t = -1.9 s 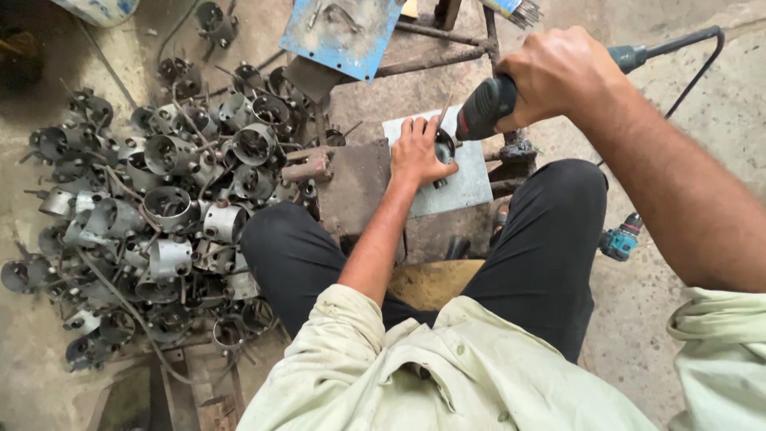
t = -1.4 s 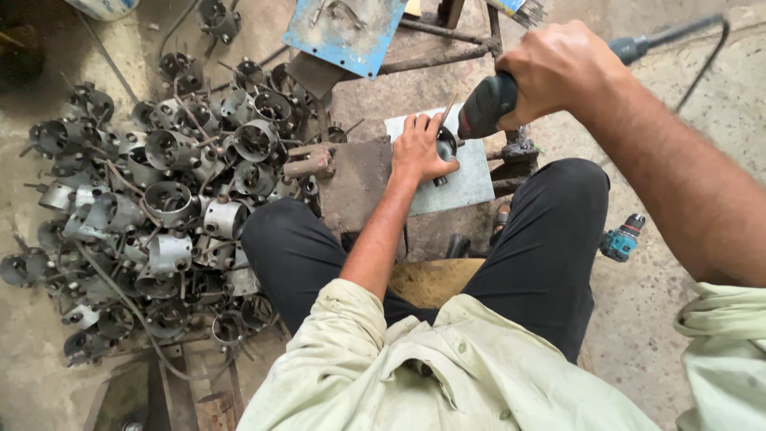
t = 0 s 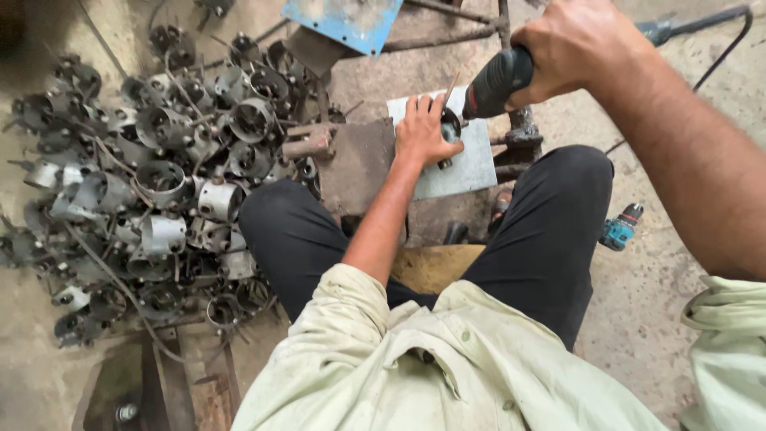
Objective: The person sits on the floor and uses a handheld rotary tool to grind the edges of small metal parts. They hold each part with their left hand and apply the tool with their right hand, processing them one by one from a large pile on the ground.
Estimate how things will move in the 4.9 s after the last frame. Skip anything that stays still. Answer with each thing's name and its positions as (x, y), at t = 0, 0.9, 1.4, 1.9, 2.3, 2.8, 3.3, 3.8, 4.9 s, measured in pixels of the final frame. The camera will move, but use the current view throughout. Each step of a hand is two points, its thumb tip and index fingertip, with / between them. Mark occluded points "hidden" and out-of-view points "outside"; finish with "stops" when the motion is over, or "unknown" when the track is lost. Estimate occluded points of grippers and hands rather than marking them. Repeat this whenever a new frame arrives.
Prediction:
corded dark power drill: (515, 74) (499, 55) (503, 60) (507, 62) (501, 61) (504, 62) (485, 57) (486, 58) (535, 97)
left hand: (459, 145)/(441, 97) (469, 140)/(421, 92) (465, 149)/(429, 91) (463, 147)/(425, 89) (461, 145)/(424, 86) (463, 146)/(425, 86) (464, 135)/(415, 86) (465, 139)/(420, 88) (455, 160)/(441, 96)
right hand: (517, 104)/(533, 55) (509, 88)/(516, 41) (518, 89)/(514, 46) (540, 84)/(495, 27) (552, 64)/(473, 14) (527, 90)/(491, 24) (498, 88)/(484, 22) (504, 83)/(484, 20) (560, 128)/(546, 57)

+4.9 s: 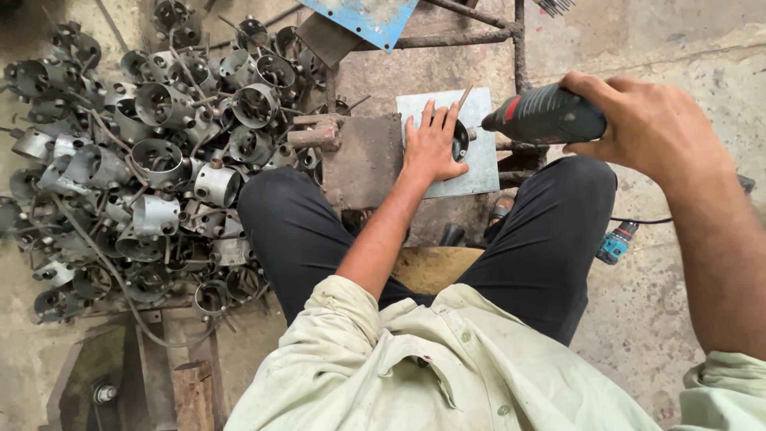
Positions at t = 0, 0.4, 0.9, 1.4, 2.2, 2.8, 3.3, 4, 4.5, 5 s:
corded dark power drill: (553, 116) (544, 118) (534, 92) (524, 88) (533, 95) (529, 96) (529, 95) (527, 95) (529, 97) (522, 95)
right hand: (575, 149)/(569, 76) (571, 151)/(558, 80) (545, 131)/(549, 44) (531, 125)/(554, 69) (543, 128)/(546, 73) (539, 128)/(543, 78) (540, 126)/(543, 74) (538, 126)/(540, 73) (555, 141)/(537, 74) (553, 132)/(508, 46)

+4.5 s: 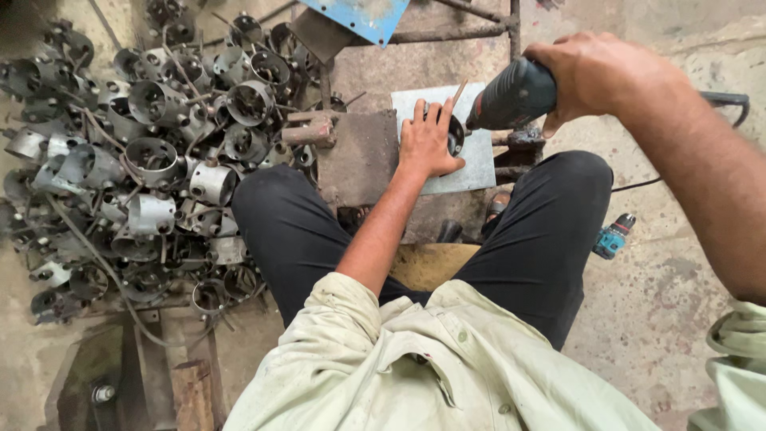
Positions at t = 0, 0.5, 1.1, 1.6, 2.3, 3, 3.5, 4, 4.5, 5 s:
corded dark power drill: (522, 92) (515, 90) (515, 95) (518, 95) (552, 91) (577, 122) (572, 122) (566, 113) (560, 90) (558, 84)
metal ring part with rods: (444, 136) (442, 134) (443, 137) (442, 136) (441, 137) (452, 120) (450, 119) (453, 121) (461, 127) (459, 127)
left hand: (456, 162)/(447, 97) (456, 162)/(445, 97) (457, 162)/(446, 98) (455, 162)/(446, 96) (458, 166)/(445, 102) (487, 146)/(490, 105) (478, 147)/(490, 110) (480, 147)/(481, 103) (482, 147)/(477, 103) (479, 148)/(474, 102)
right hand: (548, 136)/(530, 69) (545, 127)/(500, 41) (535, 128)/(526, 63) (538, 123)/(535, 67) (580, 127)/(588, 56) (594, 160)/(612, 94) (586, 156)/(610, 95) (580, 153)/(598, 81) (574, 128)/(592, 60) (570, 126)/(594, 59)

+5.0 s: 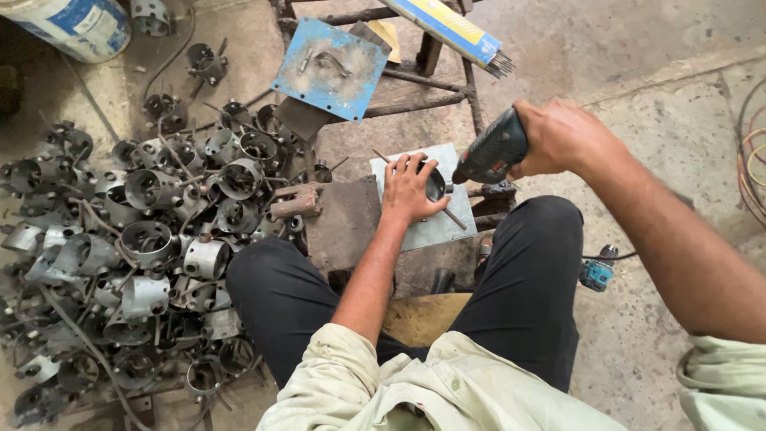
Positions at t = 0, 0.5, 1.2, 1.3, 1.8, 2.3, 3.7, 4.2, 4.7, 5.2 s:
corded dark power drill: (498, 146) (495, 148) (488, 150) (490, 153) (487, 154) (487, 156) (485, 155) (483, 156) (485, 151) (486, 148)
left hand: (444, 201)/(434, 162) (443, 199)/(433, 161) (446, 196)/(416, 141) (445, 197)/(416, 141) (443, 197)/(415, 142) (443, 197)/(413, 143) (441, 197)/(412, 143) (441, 196)/(413, 143) (440, 195)/(413, 142) (439, 189)/(411, 136)
right hand: (514, 181)/(524, 124) (507, 180)/(523, 128) (500, 179)/(501, 134) (501, 179)/(503, 138) (502, 176)/(505, 140) (502, 176)/(500, 136) (497, 180)/(500, 138) (498, 183)/(500, 139) (498, 181)/(506, 136) (498, 177)/(503, 132)

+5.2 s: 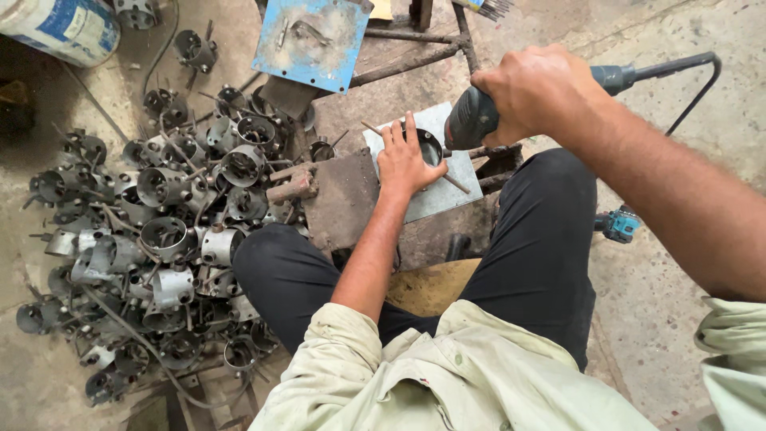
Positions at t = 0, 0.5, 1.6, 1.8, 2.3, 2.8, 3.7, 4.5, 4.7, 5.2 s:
corded dark power drill: (479, 115) (477, 125) (479, 124) (479, 122) (478, 121) (479, 119) (480, 112) (475, 110) (479, 113) (524, 139)
right hand: (494, 145)/(495, 94) (491, 148)/(495, 112) (495, 147)/(493, 105) (492, 143)/(494, 103) (496, 142)/(495, 98) (505, 156)/(487, 95) (507, 139)/(489, 88) (495, 128)/(479, 86) (501, 134)/(484, 89) (547, 166)/(541, 113)

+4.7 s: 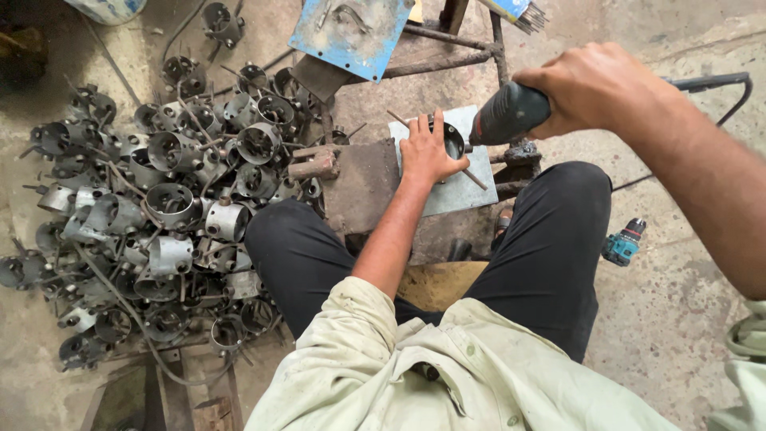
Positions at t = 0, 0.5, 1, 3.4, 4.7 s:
corded dark power drill: (515, 111) (555, 143) (532, 196) hidden (579, 189)
metal ring part with rods: hidden hidden hidden (281, 313) (484, 165)
left hand: (464, 161)/(435, 109) (464, 159)/(434, 109) (459, 159)/(435, 112) (272, 320)/(272, 318) (467, 138)/(430, 110)
right hand: (535, 135)/(524, 88) (573, 173)/(576, 119) (545, 225)/(552, 194) unknown

